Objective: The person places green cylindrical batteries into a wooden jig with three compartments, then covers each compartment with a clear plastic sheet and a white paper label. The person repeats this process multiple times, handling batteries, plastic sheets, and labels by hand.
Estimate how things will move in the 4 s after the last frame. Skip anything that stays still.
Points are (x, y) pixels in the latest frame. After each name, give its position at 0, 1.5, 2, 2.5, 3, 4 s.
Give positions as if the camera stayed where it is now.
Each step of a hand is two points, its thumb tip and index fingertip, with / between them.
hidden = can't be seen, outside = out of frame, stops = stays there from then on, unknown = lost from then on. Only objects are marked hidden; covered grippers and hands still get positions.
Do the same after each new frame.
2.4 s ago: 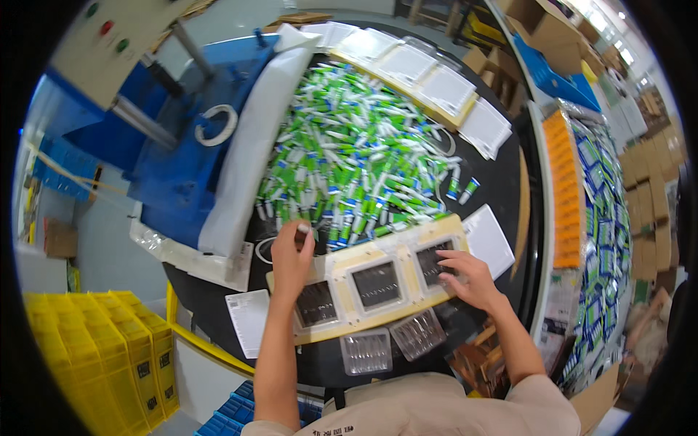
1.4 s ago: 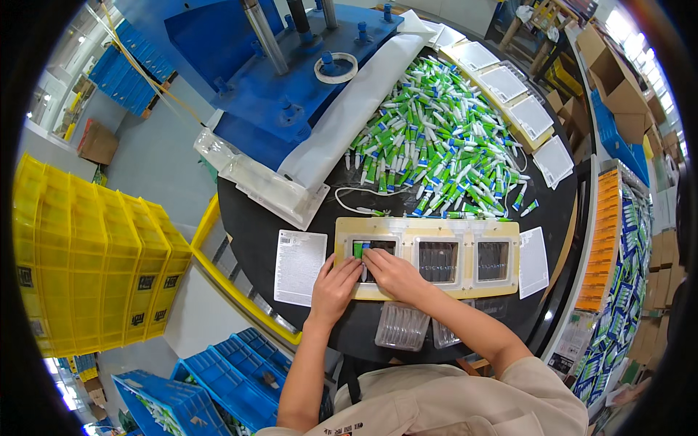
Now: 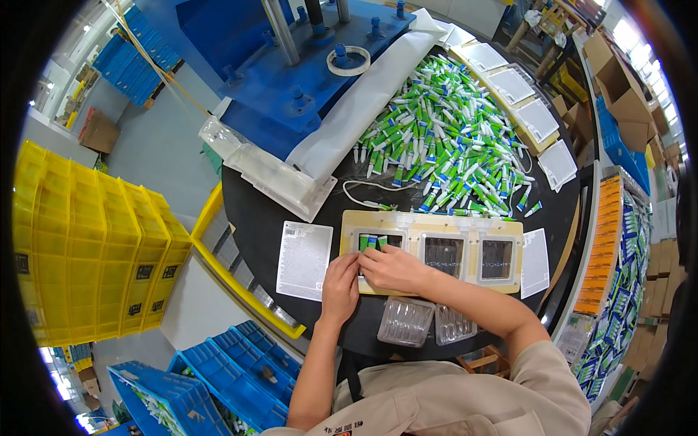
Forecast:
green and white tube: hidden hidden (359, 171) (380, 247) stops
left hand: (355, 272)/(358, 259) (371, 169)/(364, 165) (354, 179)/(354, 169) (376, 263)/(375, 251) (378, 270)/(378, 255) (370, 277)/(366, 250)
right hand: (374, 272)/(371, 266) (391, 167)/(405, 172) (398, 258)/(402, 250) (394, 261)/(397, 252) (388, 264)/(393, 254) (391, 264)/(390, 247)

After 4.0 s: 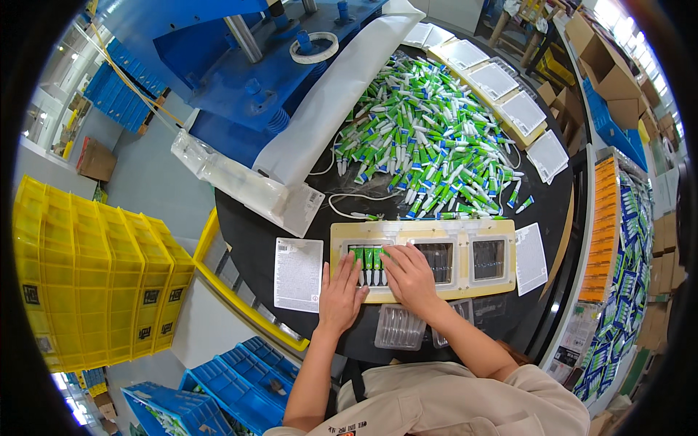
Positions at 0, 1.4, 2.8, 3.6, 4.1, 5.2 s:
green and white tube: (385, 265) (383, 254) (394, 263) (397, 282) (418, 269) (388, 259)
left hand: (365, 287)/(358, 261) (361, 285)/(364, 256) (354, 282)/(351, 270) (380, 291)/(372, 277) (380, 264)/(365, 263) (377, 285)/(374, 262)
right hand: (384, 273)/(382, 256) (378, 289)/(376, 280) (400, 289)/(393, 276) (389, 301)/(382, 289) (410, 273)/(409, 261) (391, 281)/(386, 263)

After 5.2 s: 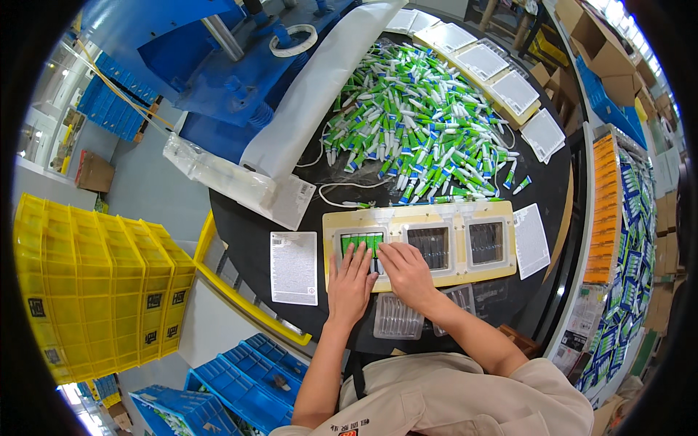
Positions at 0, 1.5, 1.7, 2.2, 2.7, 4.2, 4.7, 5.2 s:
green and white tube: hidden (392, 233) (423, 246) stops
left hand: (373, 275)/(369, 251) (374, 236)/(376, 226) (406, 270)/(415, 257) (413, 263)/(410, 244) (406, 188)/(398, 180) (420, 267)/(420, 252) (425, 274)/(423, 246) (431, 276)/(431, 249)
right hand: (388, 270)/(382, 251) (418, 204)/(416, 197) (432, 270)/(425, 257) (443, 196)/(442, 194) (445, 249)/(447, 236) (450, 263)/(444, 249) (444, 262)/(441, 248) (450, 264)/(445, 248)

